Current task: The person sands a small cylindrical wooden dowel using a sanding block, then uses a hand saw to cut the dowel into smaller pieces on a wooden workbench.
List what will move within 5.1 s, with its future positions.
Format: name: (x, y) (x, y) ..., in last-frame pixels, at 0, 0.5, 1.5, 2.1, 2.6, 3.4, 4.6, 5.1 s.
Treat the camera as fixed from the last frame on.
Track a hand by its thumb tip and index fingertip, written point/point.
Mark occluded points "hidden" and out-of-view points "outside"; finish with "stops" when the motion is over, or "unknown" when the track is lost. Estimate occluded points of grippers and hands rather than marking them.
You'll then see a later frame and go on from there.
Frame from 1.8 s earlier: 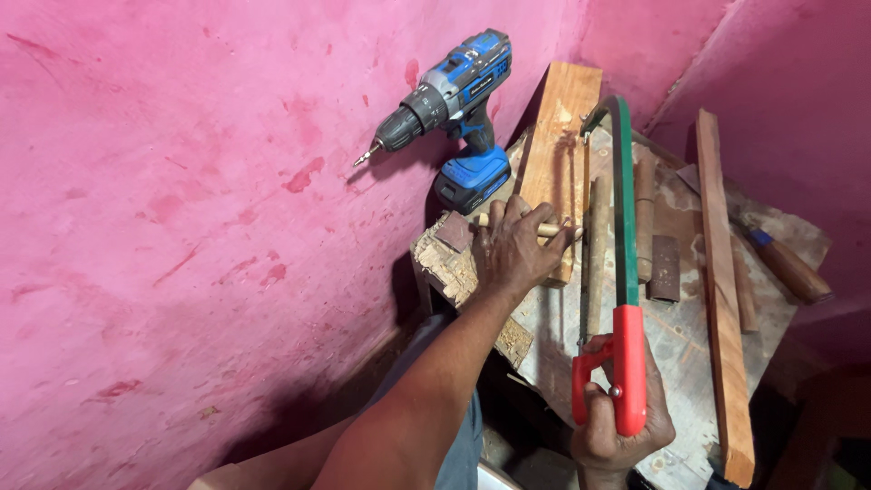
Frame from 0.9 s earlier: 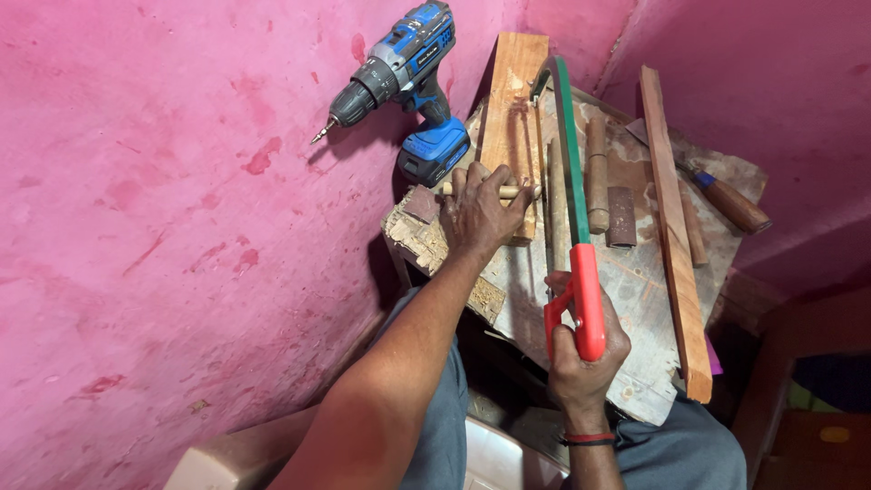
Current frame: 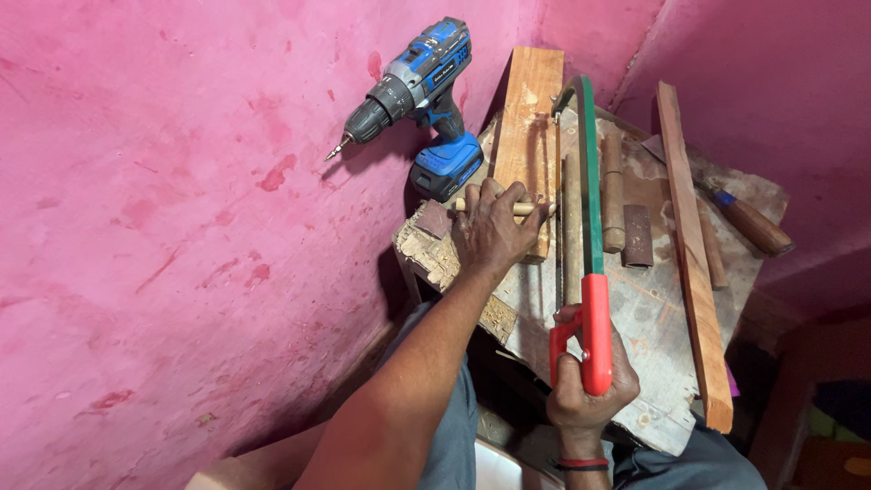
hacksaw with green frame and red handle: (593, 245) (591, 236) (590, 214) (588, 219) (588, 211) (591, 232) (589, 209) (588, 207)
right hand: (574, 356)/(578, 305) (573, 342)/(574, 297) (570, 320)/(569, 281) (571, 323)/(570, 283) (571, 309)/(572, 270) (575, 338)/(581, 290) (573, 310)/(572, 271) (569, 309)/(571, 270)

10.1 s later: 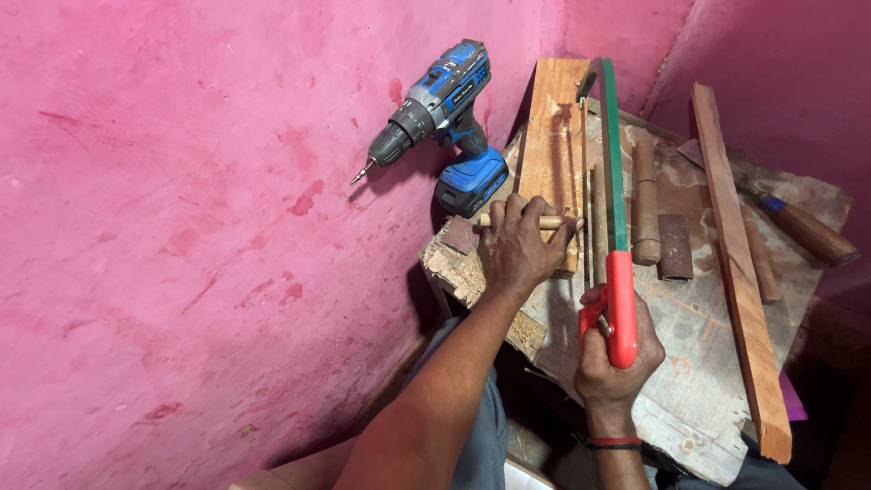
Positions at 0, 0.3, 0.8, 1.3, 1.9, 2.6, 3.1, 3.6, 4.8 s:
right hand: (599, 327)/(604, 281) (600, 326)/(603, 285) (602, 328)/(602, 287) (602, 327)/(603, 285) (602, 326)/(600, 289) (608, 324)/(605, 289) (604, 328)/(601, 289) (605, 329)/(600, 299) (609, 316)/(602, 286)

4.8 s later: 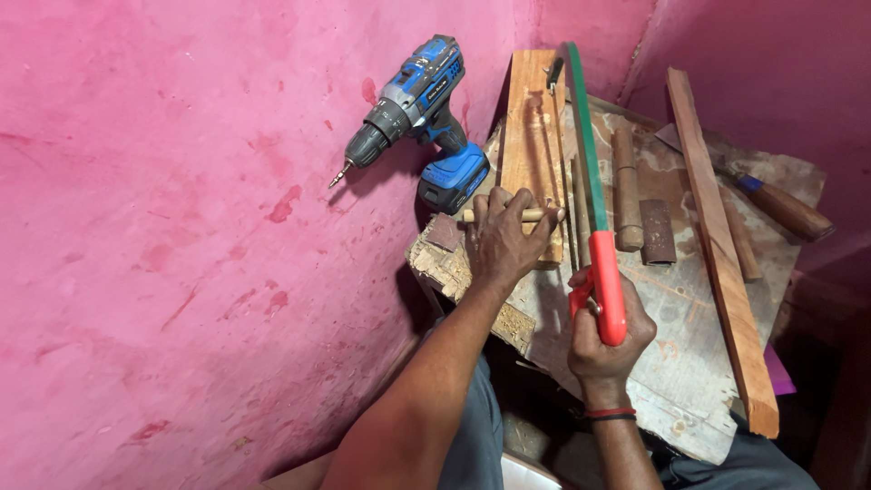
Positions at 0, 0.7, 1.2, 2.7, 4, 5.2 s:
hacksaw with green frame and red handle: (597, 204) (582, 200) (600, 226) (588, 152) (597, 209) (591, 153)
right hand: (591, 307)/(583, 277) (579, 303)/(575, 273) (595, 330)/(588, 292) (589, 237)/(579, 214) (597, 312)/(586, 280) (568, 267)/(577, 223)

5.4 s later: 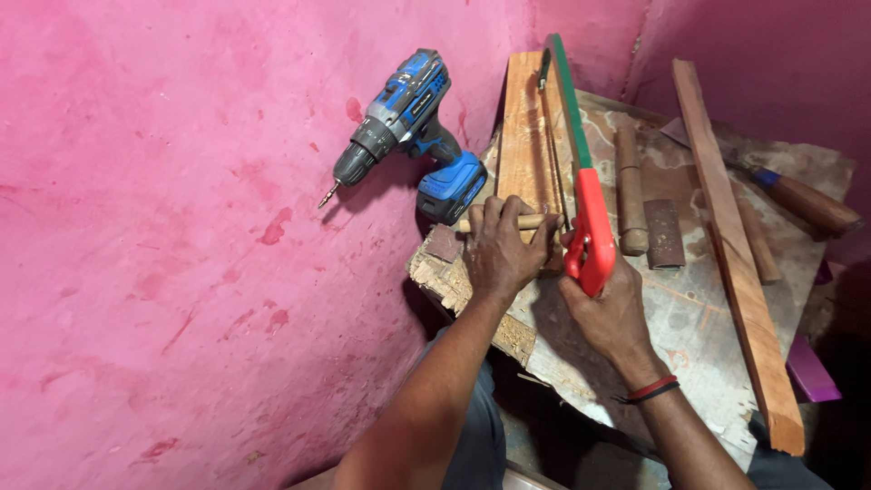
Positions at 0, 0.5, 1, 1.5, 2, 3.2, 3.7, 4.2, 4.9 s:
hacksaw with green frame and red handle: (584, 161) (582, 161) (580, 162) (579, 162) (581, 162) (577, 162) (578, 164) (575, 170) (575, 176)
right hand: (566, 281)/(570, 239) (565, 277)/(570, 237) (560, 281)/(575, 235) (557, 280)/(576, 234) (555, 281)/(583, 221) (553, 270)/(598, 196) (571, 238)/(595, 177) (572, 262)/(591, 190) (571, 271)/(593, 196)

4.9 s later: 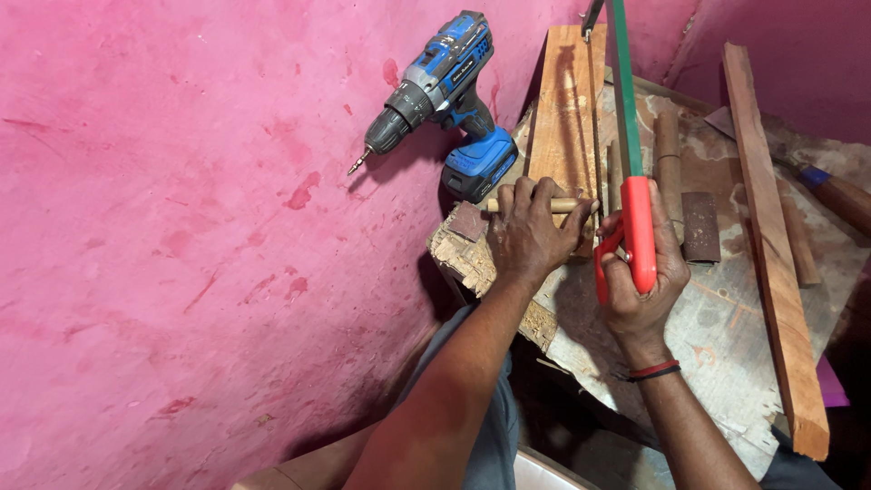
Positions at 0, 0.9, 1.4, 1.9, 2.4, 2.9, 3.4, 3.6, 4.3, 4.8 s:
hacksaw with green frame and red handle: (631, 158) (637, 166) (641, 201) (636, 217) (643, 166) (647, 163) (645, 146) (643, 169) (639, 155) (640, 176)
left hand: (592, 207)/(552, 197) (594, 207)/(557, 200) (595, 208)/(563, 196) (597, 208)/(564, 203) (596, 208)/(566, 200) (597, 203)/(569, 195) stops
right hand: (613, 258)/(649, 181) (621, 269)/(654, 189) (629, 310)/(658, 238) (627, 330)/(657, 258) (631, 263)/(664, 200) (638, 265)/(665, 198) (633, 243)/(660, 173) (636, 273)/(659, 207) (632, 256)/(653, 190) (630, 277)/(652, 213)

